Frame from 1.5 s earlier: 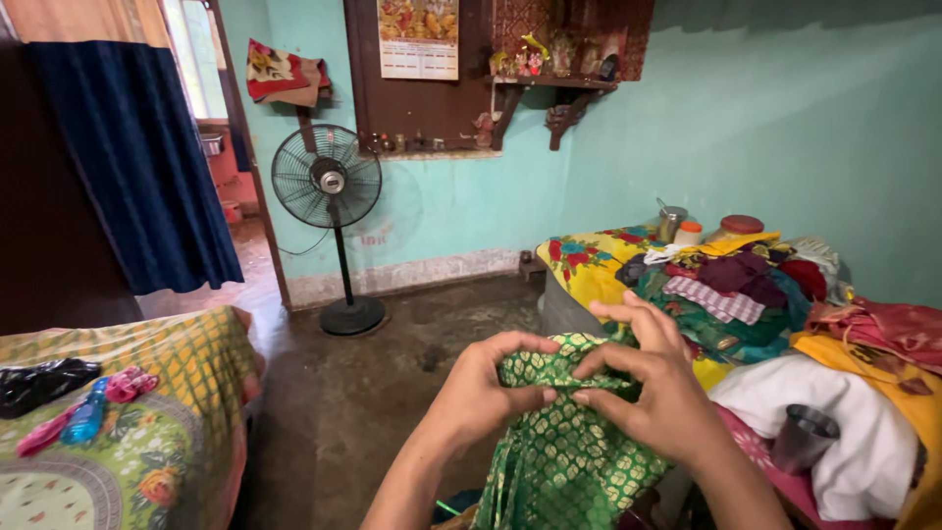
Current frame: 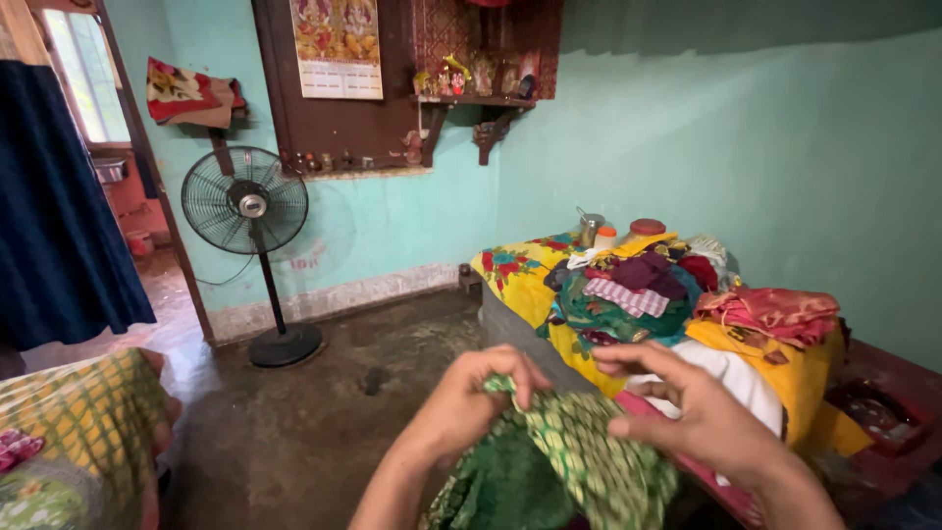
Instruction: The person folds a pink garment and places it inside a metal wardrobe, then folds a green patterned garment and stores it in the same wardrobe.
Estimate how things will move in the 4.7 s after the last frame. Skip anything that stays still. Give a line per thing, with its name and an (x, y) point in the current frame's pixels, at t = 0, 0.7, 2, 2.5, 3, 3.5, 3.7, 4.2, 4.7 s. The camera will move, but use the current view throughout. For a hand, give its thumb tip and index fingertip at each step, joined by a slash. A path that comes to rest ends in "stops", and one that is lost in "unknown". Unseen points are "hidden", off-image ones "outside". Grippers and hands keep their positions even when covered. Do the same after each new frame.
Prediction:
green patterned garment: (552, 464) (681, 427) outside outside outside outside outside outside outside
left hand: (504, 411)/(520, 406) (645, 424)/(614, 286) outside outside outside outside outside outside outside
right hand: (615, 431)/(601, 369) (668, 419)/(667, 386) outside outside outside outside outside outside outside

